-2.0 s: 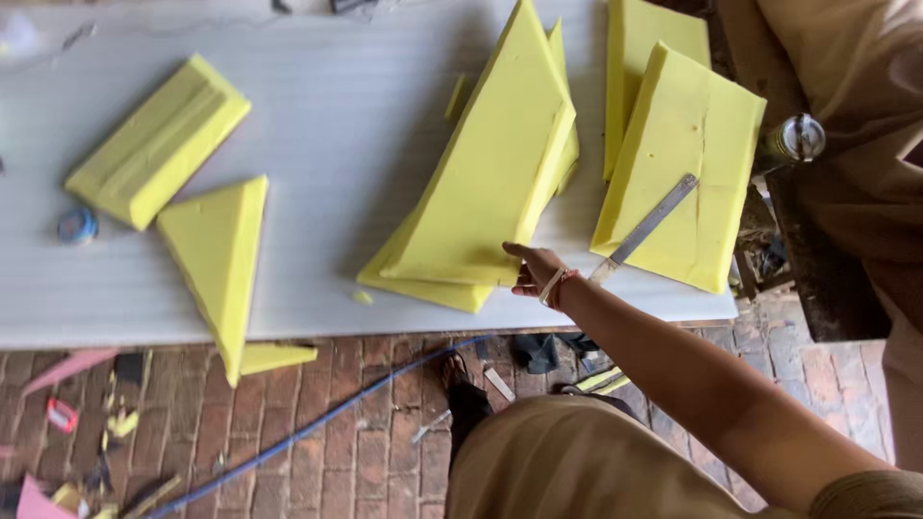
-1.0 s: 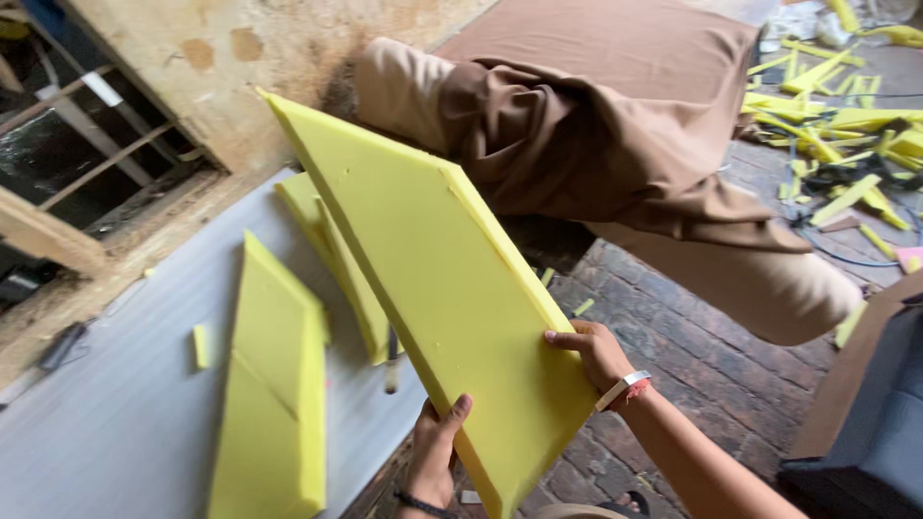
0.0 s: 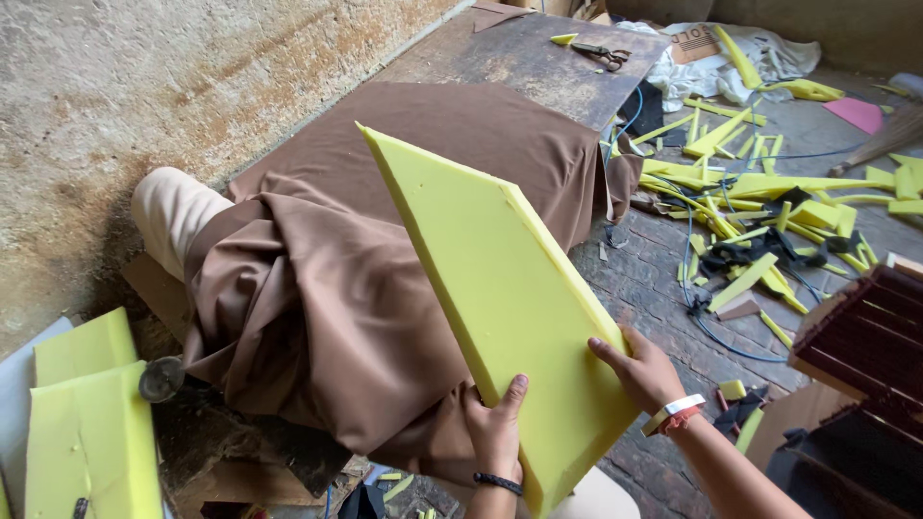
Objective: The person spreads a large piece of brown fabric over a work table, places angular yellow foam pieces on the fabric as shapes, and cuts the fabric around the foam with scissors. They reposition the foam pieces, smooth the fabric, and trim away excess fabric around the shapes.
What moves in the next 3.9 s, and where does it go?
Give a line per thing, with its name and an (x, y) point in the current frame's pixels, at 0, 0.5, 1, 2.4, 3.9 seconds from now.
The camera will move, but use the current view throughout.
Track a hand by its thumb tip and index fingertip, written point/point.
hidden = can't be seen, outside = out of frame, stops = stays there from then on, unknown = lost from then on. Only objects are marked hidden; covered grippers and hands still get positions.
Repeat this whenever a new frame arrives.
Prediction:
angular yellow foam piece: (505, 296) (579, 194) (537, 124) (450, 104) (448, 112)
left hand: (523, 378)/(497, 374) (586, 267)/(566, 278) (547, 181)/(533, 197) (457, 190)/(445, 202) (461, 180)/(448, 194)
right hand: (595, 343)/(605, 335) (632, 233)/(626, 239) (581, 159)/(581, 169) (511, 158)/(496, 163) (502, 172)/(506, 175)

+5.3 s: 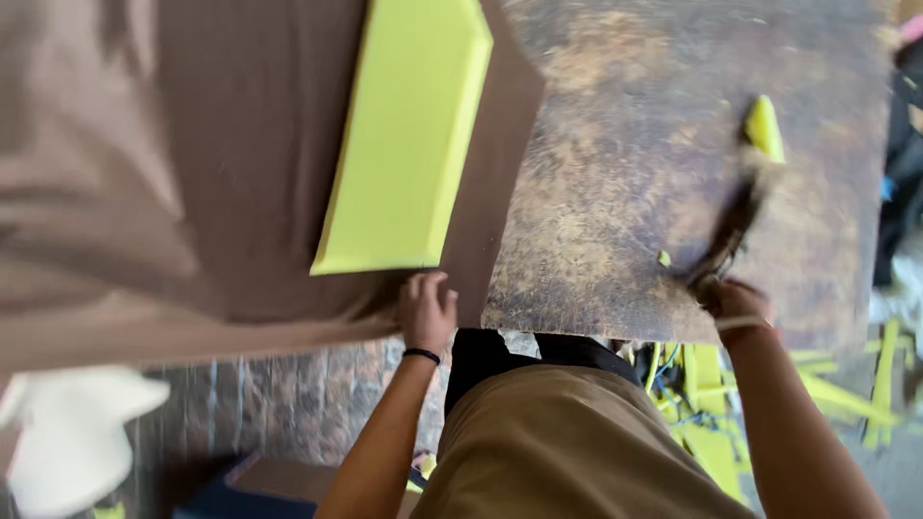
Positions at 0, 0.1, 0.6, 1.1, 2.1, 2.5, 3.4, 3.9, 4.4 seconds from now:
large metal scissors: (733, 238) (734, 245) (565, 274) (493, 276) (377, 270) (363, 274) (344, 309) (319, 336) (297, 330)
large brown fabric sheet: (202, 173) (198, 209) (255, 254) (277, 267) (247, 226) (213, 221) (175, 219) (227, 118) (227, 118)
left hand: (449, 290)/(436, 274) (470, 315)/(454, 300) (471, 307)/(455, 292) (469, 298)/(467, 295) (467, 342)/(460, 336) (439, 409)/(434, 401) (252, 343)/(250, 339) (284, 296)/(286, 225) (281, 313)/(289, 233)
right hand: (695, 271)/(707, 270) (692, 264)/(692, 271) (598, 294)/(604, 277) (527, 293)/(548, 281) (423, 287)/(452, 263) (400, 291)/(428, 265) (375, 343)/(404, 339) (323, 378)/(357, 387) (298, 347)/(319, 363)

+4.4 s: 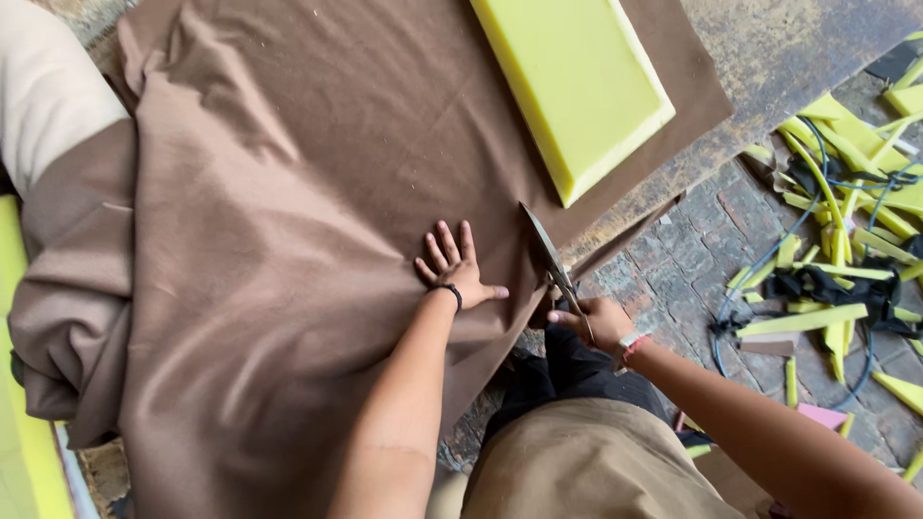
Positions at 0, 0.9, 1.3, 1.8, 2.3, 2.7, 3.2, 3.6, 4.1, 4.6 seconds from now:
large metal scissors: (557, 271) (511, 186) (493, 139) (489, 106) (472, 72) (448, 20) outside outside outside outside
left hand: (507, 296)/(462, 220) (503, 300)/(456, 224) (505, 299)/(456, 223) (452, 123)/(404, 78) (448, 112)/(393, 38) (449, 107)/(394, 34) (444, 61)/outside (442, 36)/outside (438, 11)/outside (434, 9)/outside
right hand: (548, 312)/(567, 324) (496, 221)/(513, 242) (481, 179)/(502, 200) (478, 141)/(501, 162) (459, 107)/(482, 126) (441, 65)/(463, 86) (419, 13)/(446, 37) outside/(426, 4) outside outside

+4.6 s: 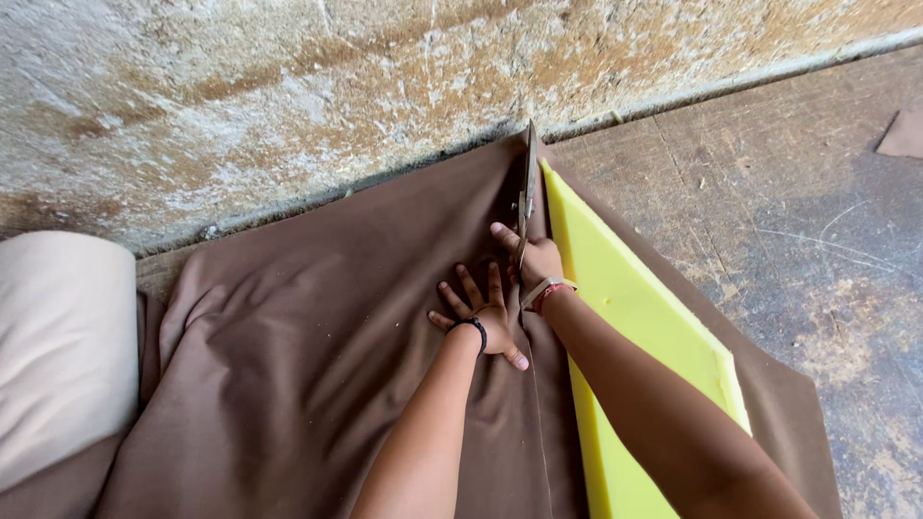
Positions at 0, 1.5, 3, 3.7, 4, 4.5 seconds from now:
large metal scissors: (526, 195) outside outside outside outside (768, 515)
large brown fabric sheet: (303, 368) (367, 453) outside stops
pointed brown fabric panel: hidden (796, 479) (733, 436) (693, 389) (682, 388) (682, 388)
left hand: (528, 368)/(490, 264) (521, 372)/(498, 314) outside outside outside outside
right hand: (496, 222)/(508, 250) outside outside outside outside outside

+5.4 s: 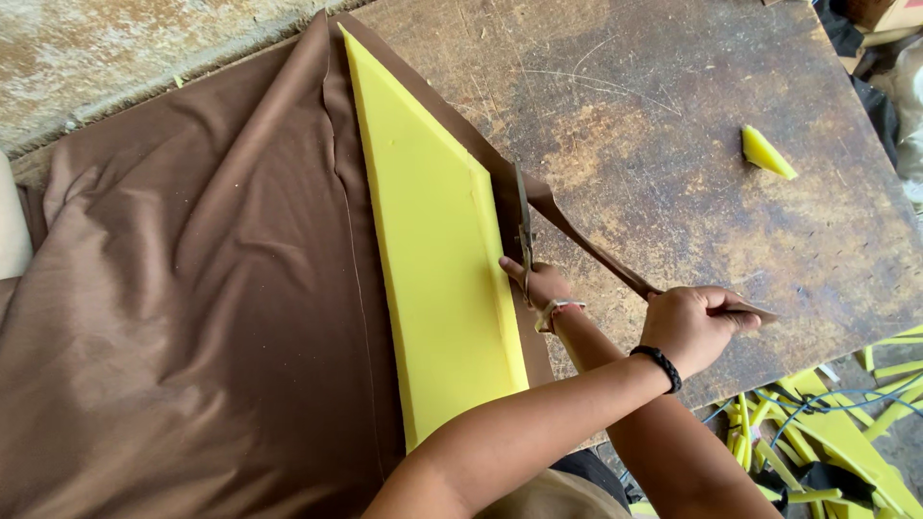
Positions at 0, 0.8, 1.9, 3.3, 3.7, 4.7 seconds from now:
angular yellow foam piece: (437, 259) (437, 259) (435, 251) (601, 329) (638, 378) (573, 397)
large metal scissors: (525, 231) (678, 290) (758, 323) (745, 345) stops
pointed brown fabric panel: (505, 216) (505, 216) (505, 216) (437, 232) (418, 137) (435, 160)
narrow brown fabric strip: (613, 264) (663, 315) hidden hidden hidden hidden
left hand: (758, 321)/(751, 318) (601, 292)/(607, 294) (447, 341)/(445, 324) (480, 413)/(477, 393) (384, 188)/(374, 174) (495, 346)/(495, 337)
right hand: (502, 261)/(522, 288) (642, 326)/(640, 343) (711, 346)/(725, 342) (671, 421)/(680, 447) (707, 476)/(706, 485) (539, 265)/(499, 263)

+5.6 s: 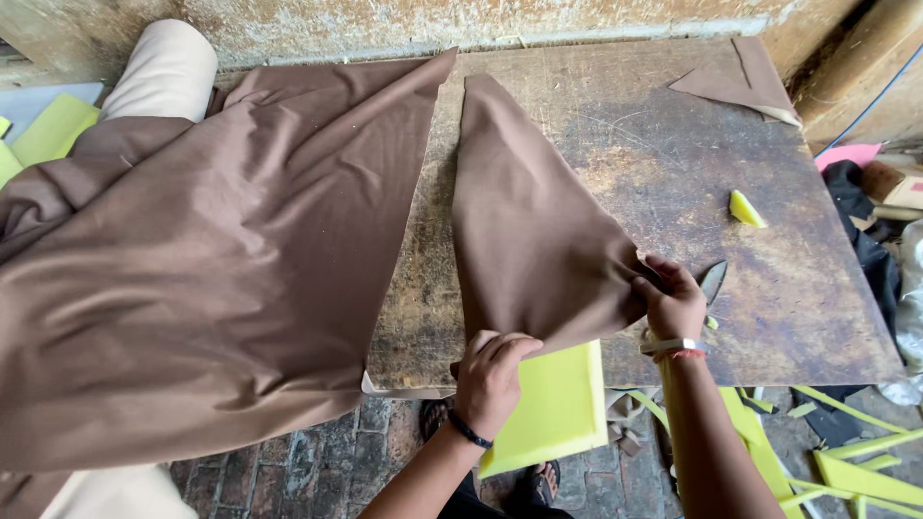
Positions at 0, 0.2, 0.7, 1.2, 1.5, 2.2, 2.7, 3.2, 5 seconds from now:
pointed brown fabric panel: (531, 231) (550, 252) (545, 304) (534, 299) (532, 300) (534, 284) (258, 309) outside hidden
left hand: (510, 352)/(529, 341) (513, 386)/(530, 375) (508, 456)/(525, 452) (479, 473)/(495, 464) (471, 478)/(488, 473) (499, 396)/(474, 386) (244, 509)/(262, 510) outside unknown
right hand: (639, 280)/(647, 262) (654, 311)/(666, 295) (648, 390)/(657, 377) (614, 409)/(633, 392) (610, 411)/(628, 394) (581, 354)/(593, 373) (329, 409)/(352, 395) outside outside

